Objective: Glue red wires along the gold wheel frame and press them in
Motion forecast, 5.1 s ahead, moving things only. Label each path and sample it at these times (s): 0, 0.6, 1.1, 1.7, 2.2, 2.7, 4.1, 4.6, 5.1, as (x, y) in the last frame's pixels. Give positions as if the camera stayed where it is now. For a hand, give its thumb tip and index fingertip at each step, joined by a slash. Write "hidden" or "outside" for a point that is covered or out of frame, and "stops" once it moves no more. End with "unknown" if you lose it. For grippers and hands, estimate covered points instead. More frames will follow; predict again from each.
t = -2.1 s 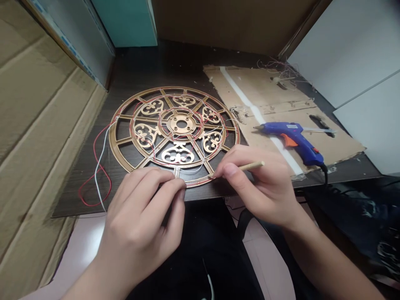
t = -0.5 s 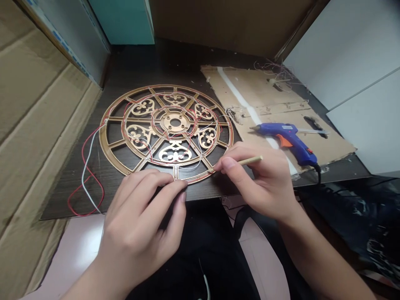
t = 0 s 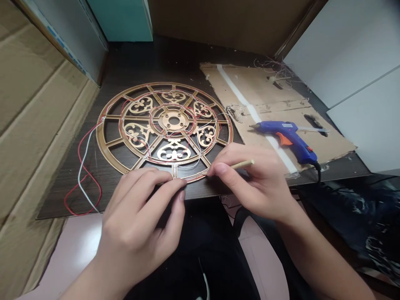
thin wooden stick: (231, 167) (235, 159) (244, 155) (231, 165) (225, 169) (226, 174) (221, 165) (220, 164) (226, 164)
right hand: (215, 167)/(212, 179) (219, 156)/(217, 174) (227, 151)/(226, 171) (214, 166)/(212, 179) (206, 171)/(205, 181) (206, 175)/(202, 183) (202, 162)/(206, 178) (205, 164)/(209, 177) (208, 163)/(209, 182)

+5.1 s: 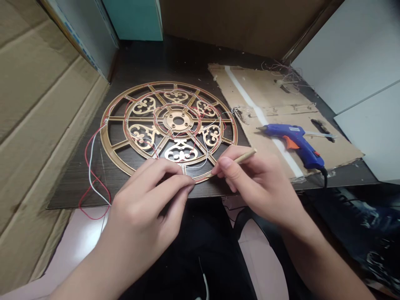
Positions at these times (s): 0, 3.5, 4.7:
thin wooden stick: (233, 163) (212, 173) (224, 160)
left hand: (181, 186)/(193, 186) (174, 189)/(192, 192) (181, 186)/(191, 188)
right hand: (215, 161)/(215, 181) (204, 164)/(206, 187) (212, 153)/(213, 179)

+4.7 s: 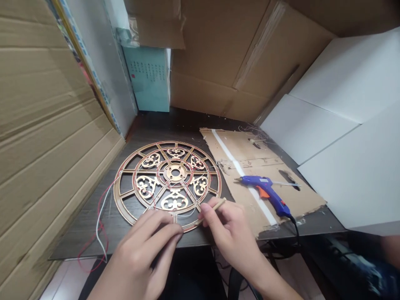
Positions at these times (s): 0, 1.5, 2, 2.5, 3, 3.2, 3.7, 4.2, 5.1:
thin wooden stick: (211, 211) (213, 211) (216, 209) (221, 209) (221, 209) (221, 211) (202, 222) (199, 228) (194, 222)
left hand: (176, 234)/(185, 236) (174, 232)/(185, 234) (177, 232)/(186, 232) (176, 231)/(184, 233) (172, 232)/(179, 236) (173, 234)/(181, 236) (170, 233)/(180, 230) (169, 234)/(179, 229) (170, 233)/(181, 221)
right hand: (202, 204)/(203, 227) (206, 203)/(204, 224) (207, 203)/(205, 224) (212, 202)/(208, 222) (213, 202)/(208, 220) (212, 205)/(209, 224) (190, 222)/(190, 236) (184, 230)/(182, 239) (176, 224)/(176, 232)

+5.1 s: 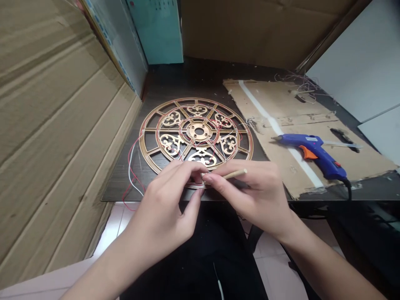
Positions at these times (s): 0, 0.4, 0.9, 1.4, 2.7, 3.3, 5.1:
thin wooden stick: (225, 177) (222, 165) (217, 157) (228, 155) hidden hidden (294, 153)
left hand: (198, 186)/(209, 176) (197, 188)/(208, 175) (197, 187)/(204, 176) (197, 187)/(203, 180) (194, 191)/(211, 182) (196, 190)/(210, 184) unknown
right hand: (206, 178)/(206, 185) (204, 166)/(209, 181) (201, 153)/(212, 178) (211, 147)/(213, 172) (306, 147)/(321, 140) (307, 153)/(314, 146) (284, 148)/(275, 141)

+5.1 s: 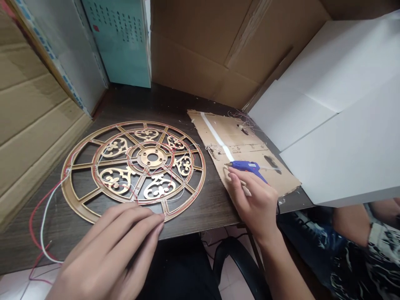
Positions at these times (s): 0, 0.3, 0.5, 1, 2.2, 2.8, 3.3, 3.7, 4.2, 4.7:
thin wooden stick: (241, 182) (239, 180) (240, 179) (224, 210) (208, 197) (207, 192) (205, 193) (209, 194) (211, 199) (212, 202)
right hand: (234, 177)/(227, 171) (235, 177)/(228, 171) (235, 175)/(229, 167) (226, 215)/(214, 208) (208, 189)/(199, 200) (206, 182)/(200, 196) (204, 186)/(199, 201) (211, 183)/(203, 197) (207, 192)/(202, 201) (208, 195)/(203, 204)

